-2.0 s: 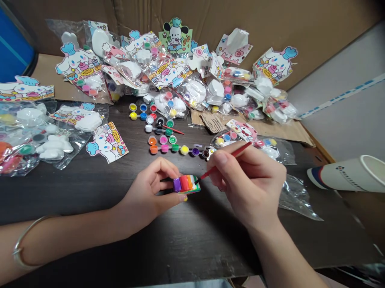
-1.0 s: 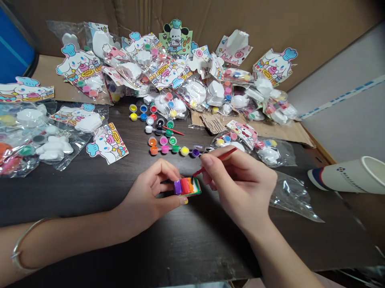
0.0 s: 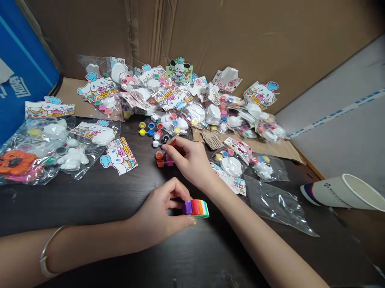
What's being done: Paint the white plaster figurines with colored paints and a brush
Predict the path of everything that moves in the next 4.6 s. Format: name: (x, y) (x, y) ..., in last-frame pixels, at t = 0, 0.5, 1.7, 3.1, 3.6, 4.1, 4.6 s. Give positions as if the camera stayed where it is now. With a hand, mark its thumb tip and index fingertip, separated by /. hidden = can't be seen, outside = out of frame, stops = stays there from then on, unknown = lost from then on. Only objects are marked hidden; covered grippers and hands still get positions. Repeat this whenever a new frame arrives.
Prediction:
rainbow-striped plaster shell figurine: (197, 208) (195, 205) (195, 197) (197, 203) stops
thin red paintbrush: (179, 150) (185, 147) (226, 182) (225, 183) (229, 182) (229, 190) (231, 184)
left hand: (197, 221)/(184, 203) (196, 218)/(183, 201) (194, 209)/(182, 197) (197, 216)/(187, 201) stops
right hand: (163, 145)/(165, 155) (180, 143)/(181, 155) (213, 174)/(217, 193) (211, 176)/(216, 194) (214, 173)/(217, 191) (214, 180)/(220, 203) (217, 175)/(221, 195)

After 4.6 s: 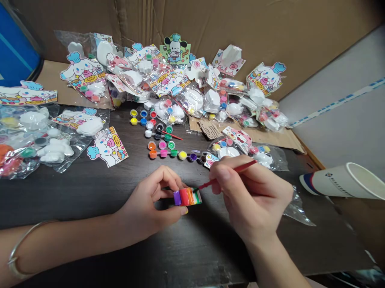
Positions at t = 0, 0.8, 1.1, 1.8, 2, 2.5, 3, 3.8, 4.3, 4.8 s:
rainbow-striped plaster shell figurine: (187, 197) (186, 190) (182, 179) (175, 185) (179, 198) (178, 199) (174, 189) (175, 187) (175, 189) (176, 190)
thin red paintbrush: (225, 176) (239, 158) (238, 154) (224, 149) (184, 140) (166, 141) (212, 157) (213, 171) (210, 169) (215, 172)
left hand: (186, 209)/(174, 195) (191, 202)/(181, 183) (187, 180)/(182, 173) (192, 194)/(180, 181) (192, 210)/(180, 192) (189, 211)/(179, 194) (185, 197)/(175, 187) (187, 193)/(174, 184) (188, 196)/(175, 186) (188, 199)/(175, 187)
right hand: (210, 166)/(213, 189) (238, 144)/(229, 160) (241, 140)/(233, 157) (221, 137)/(212, 148) (180, 135)/(181, 143) (148, 141)/(151, 149) (208, 144)/(198, 159) (208, 162)/(201, 178) (204, 160)/(199, 175) (212, 164)/(205, 177)

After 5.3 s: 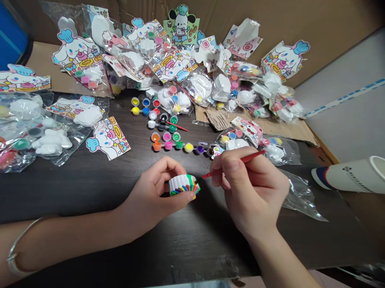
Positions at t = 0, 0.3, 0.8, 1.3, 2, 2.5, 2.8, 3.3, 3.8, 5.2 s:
rainbow-striped plaster shell figurine: (184, 185) (185, 187) (185, 187) (185, 188) (186, 189) (185, 188) (186, 190) (186, 190) (185, 194) (181, 187)
thin red paintbrush: (231, 166) (229, 164) (234, 168) (240, 168) (231, 168) (239, 171) (231, 166) (239, 169) (232, 170) (225, 144)
left hand: (196, 195)/(182, 182) (197, 197)/(183, 185) (197, 196)/(184, 183) (196, 197)/(184, 184) (197, 200)/(185, 186) (198, 198)/(184, 185) (199, 200)/(185, 187) (197, 200)/(185, 187) (197, 205)/(184, 189) (190, 194)/(180, 183)
right hand: (226, 156)/(216, 174) (222, 151)/(214, 168) (222, 159)/(218, 179) (227, 158)/(222, 176) (218, 159)/(214, 179) (226, 159)/(220, 181) (219, 155)/(215, 174) (227, 157)/(218, 177) (217, 158)/(214, 176) (216, 129)/(211, 148)

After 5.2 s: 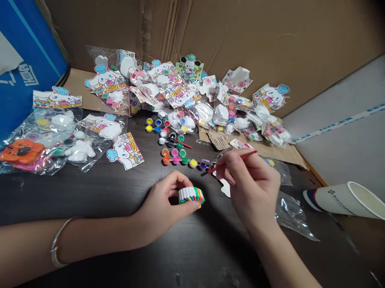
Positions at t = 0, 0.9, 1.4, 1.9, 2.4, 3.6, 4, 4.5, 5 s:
thin red paintbrush: (229, 163) (229, 181) (231, 183) (229, 179) (228, 180) (224, 176) (186, 147) (183, 143) (228, 174)
right hand: (222, 152)/(218, 165) (221, 173)/(217, 187) (223, 174)/(219, 191) (221, 172)/(218, 185) (220, 171)/(217, 186) (216, 168)/(213, 182) (172, 142)/(175, 154) (172, 143)/(175, 154) (227, 165)/(220, 179)

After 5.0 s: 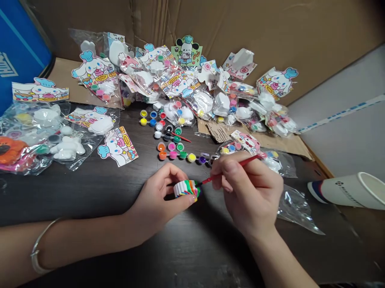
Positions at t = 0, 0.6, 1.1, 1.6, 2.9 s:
thin red paintbrush: (228, 170) (222, 171) (226, 169) (219, 169) (221, 157)
left hand: (195, 198)/(184, 186) (197, 199)/(185, 187) (197, 199)/(185, 187) (197, 199)/(185, 188) (202, 203)/(191, 186)
right hand: (226, 159)/(219, 176) (212, 161)/(215, 183) (215, 158)/(213, 180) (207, 159)/(209, 180) (215, 149)/(217, 170)

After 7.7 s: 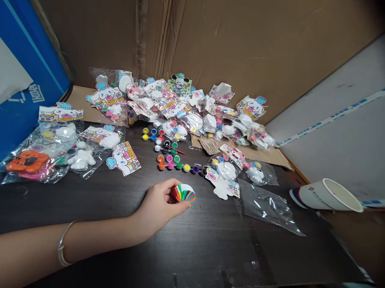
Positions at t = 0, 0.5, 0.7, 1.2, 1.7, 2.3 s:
rainbow-striped plaster shell figurine: (185, 194) (184, 192) (187, 198) (183, 195) (179, 187) (180, 189)
thin red paintbrush: hidden hidden hidden (232, 180) (165, 124) (151, 119)
left hand: (192, 205)/(187, 195) (193, 203)/(187, 193) (193, 210)/(188, 196) (188, 203)/(185, 195) (185, 195)/(180, 186) (185, 196)/(180, 187)

